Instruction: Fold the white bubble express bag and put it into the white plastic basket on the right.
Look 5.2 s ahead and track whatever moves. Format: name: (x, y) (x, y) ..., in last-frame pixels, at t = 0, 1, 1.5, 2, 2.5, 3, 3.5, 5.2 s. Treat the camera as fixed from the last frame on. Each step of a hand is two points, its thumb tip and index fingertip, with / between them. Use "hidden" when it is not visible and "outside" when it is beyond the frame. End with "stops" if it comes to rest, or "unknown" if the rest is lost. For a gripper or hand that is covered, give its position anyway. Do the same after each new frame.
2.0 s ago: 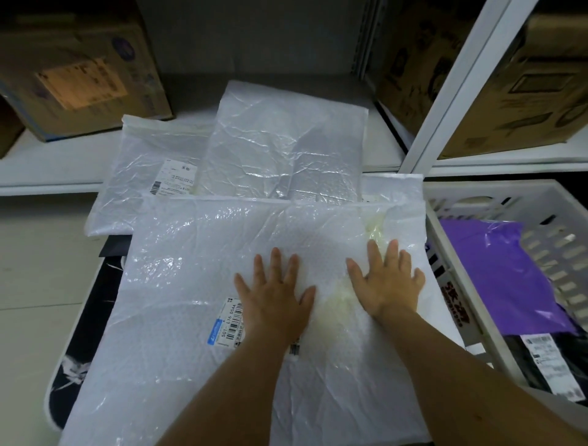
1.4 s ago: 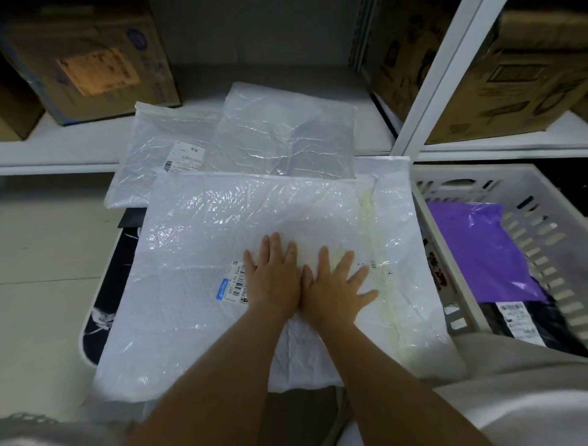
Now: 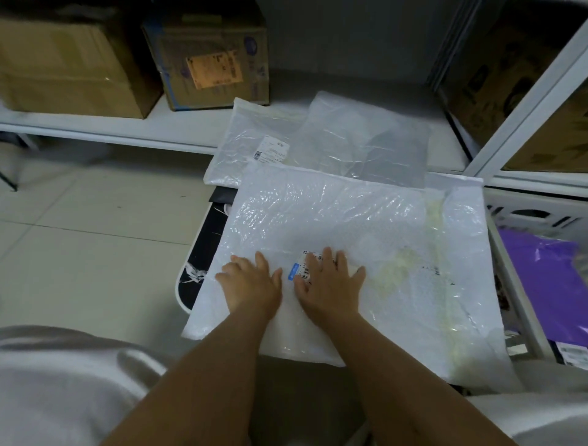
large white bubble mailer with blue-marked label: (349, 271) (349, 250) (351, 261) (364, 288) (358, 303) (359, 303) (386, 334) hidden
left hand: (277, 268)/(255, 251) (309, 225)/(293, 198) (270, 235)/(259, 223) (258, 261)/(231, 233) (248, 281)/(216, 259) (235, 266)/(211, 248) (265, 253)/(254, 240) unknown
right hand: (300, 274)/(312, 253) (344, 225)/(362, 208) (379, 238)/(381, 234) (425, 273)/(436, 257) (438, 324)/(493, 307) (463, 310)/(514, 310) (461, 293)/(482, 290) unknown

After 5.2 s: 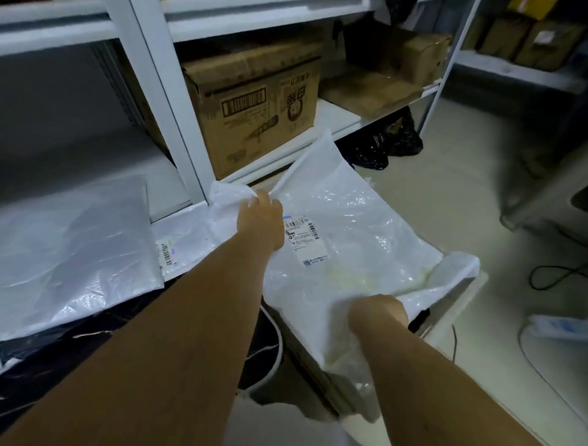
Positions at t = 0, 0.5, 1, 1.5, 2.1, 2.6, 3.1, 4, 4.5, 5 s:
large white bubble mailer with blue-marked label: hidden (329, 268) (328, 271) (330, 267) (328, 268) (320, 244) stops
plain translucent white bubble mailer: (69, 253) (69, 253) (69, 253) (69, 253) (69, 253) (69, 253) (69, 253) (83, 251) (68, 249) (47, 324)

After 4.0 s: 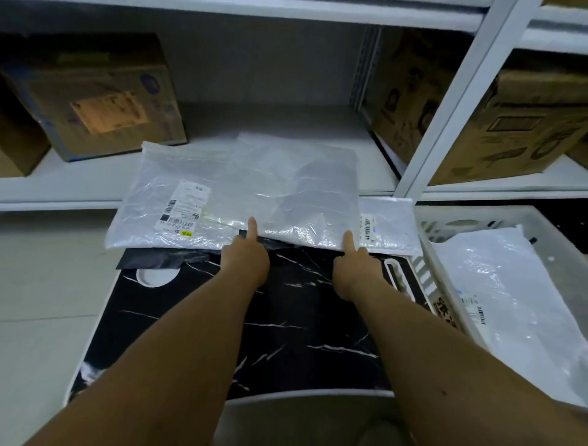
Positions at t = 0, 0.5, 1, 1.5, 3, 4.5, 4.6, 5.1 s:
plain translucent white bubble mailer: (289, 191) (285, 184) (263, 224) (260, 260) (261, 278) (262, 334) (264, 334) (269, 343)
left hand: (251, 259)/(253, 248) (245, 241)/(252, 203) (211, 345)/(223, 290) (213, 421)/(219, 408) (275, 313)/(264, 297) (253, 289)/(240, 269) (253, 287)/(238, 264) (253, 277)/(238, 251)
right hand: (346, 275)/(339, 264) (351, 259)/(349, 227) (349, 362)/(345, 310) (347, 422)/(345, 386) (279, 315)/(284, 299) (258, 297)/(268, 262) (259, 296)/(267, 264) (267, 276)/(277, 249)

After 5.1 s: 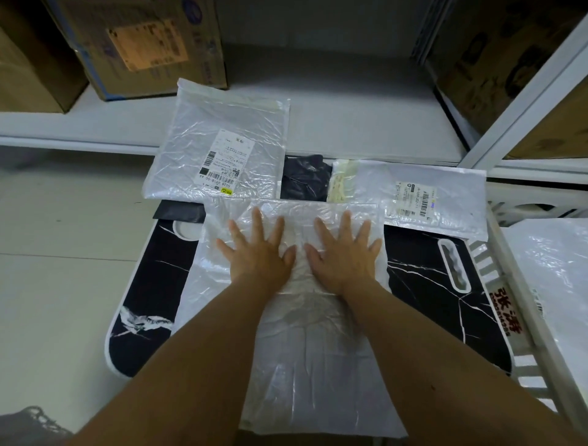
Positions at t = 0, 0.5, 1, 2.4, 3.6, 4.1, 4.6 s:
plain translucent white bubble mailer: (294, 308) (294, 309) (291, 322) (287, 324) (289, 315) (289, 322) (305, 359)
left hand: (293, 243)/(279, 213) (287, 244)/(273, 216) (300, 311)/(275, 270) (270, 325)/(245, 284) (290, 267)/(269, 231) (224, 279)/(197, 261) (217, 304)/(205, 280)
right hand: (308, 243)/(320, 216) (316, 235)/(336, 215) (317, 301)/(339, 272) (281, 336)/(308, 308) (295, 267)/(314, 236) (352, 287)/(360, 259) (390, 316)/(413, 299)

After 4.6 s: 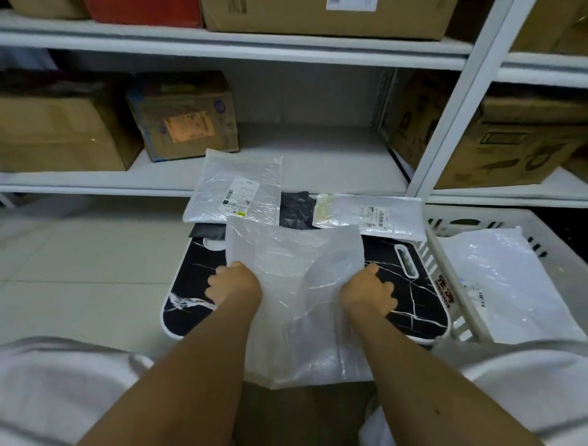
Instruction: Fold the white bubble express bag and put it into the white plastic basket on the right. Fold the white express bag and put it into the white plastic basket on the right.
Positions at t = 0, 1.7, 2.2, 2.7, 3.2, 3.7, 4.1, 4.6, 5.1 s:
plain translucent white bubble mailer: (299, 299) (504, 301) (492, 300) (475, 306) (485, 306) (501, 287) stops
left hand: (240, 280)/(231, 268) (479, 293)/(470, 297) (463, 309)/(461, 275) (441, 303)/(445, 282) (474, 280)/(476, 277) (438, 242)/(438, 232) (347, 245)/(346, 235) (322, 257)/(320, 242) (329, 254)/(326, 237)
right hand: (355, 284)/(370, 273) (530, 309)/(542, 299) (471, 302)/(501, 295) (464, 306)/(497, 302) (474, 304)/(498, 306) (453, 246)/(457, 250) (387, 243)/(388, 239) (377, 252)/(376, 232) (368, 253)/(367, 227)

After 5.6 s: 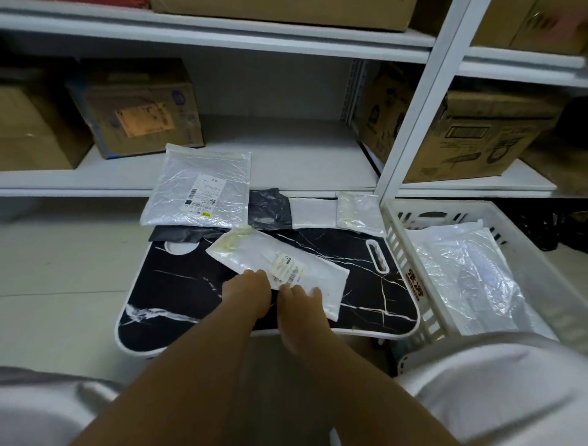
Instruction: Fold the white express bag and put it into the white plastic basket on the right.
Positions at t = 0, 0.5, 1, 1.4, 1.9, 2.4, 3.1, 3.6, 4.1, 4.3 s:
small narrow white mailer with yellowed end: (280, 269) (260, 278) (260, 279) (259, 279) (263, 284) stops
left hand: (264, 292)/(259, 281) (258, 295)/(256, 277) (293, 300)/(286, 264) (290, 295)/(285, 268) (271, 289)/(266, 260) (241, 273)/(228, 253) (222, 273)/(214, 254) (221, 275)/(210, 255) (240, 283)/(236, 255) (246, 287)/(243, 261)
right hand: (285, 316)/(281, 291) (286, 300)/(280, 284) (292, 287)/(303, 261) (295, 285)/(296, 265) (273, 274)/(276, 258) (244, 274)/(247, 253) (223, 270)/(227, 255) (223, 271)/(228, 253) (240, 283)/(250, 257) (246, 288)/(254, 262)

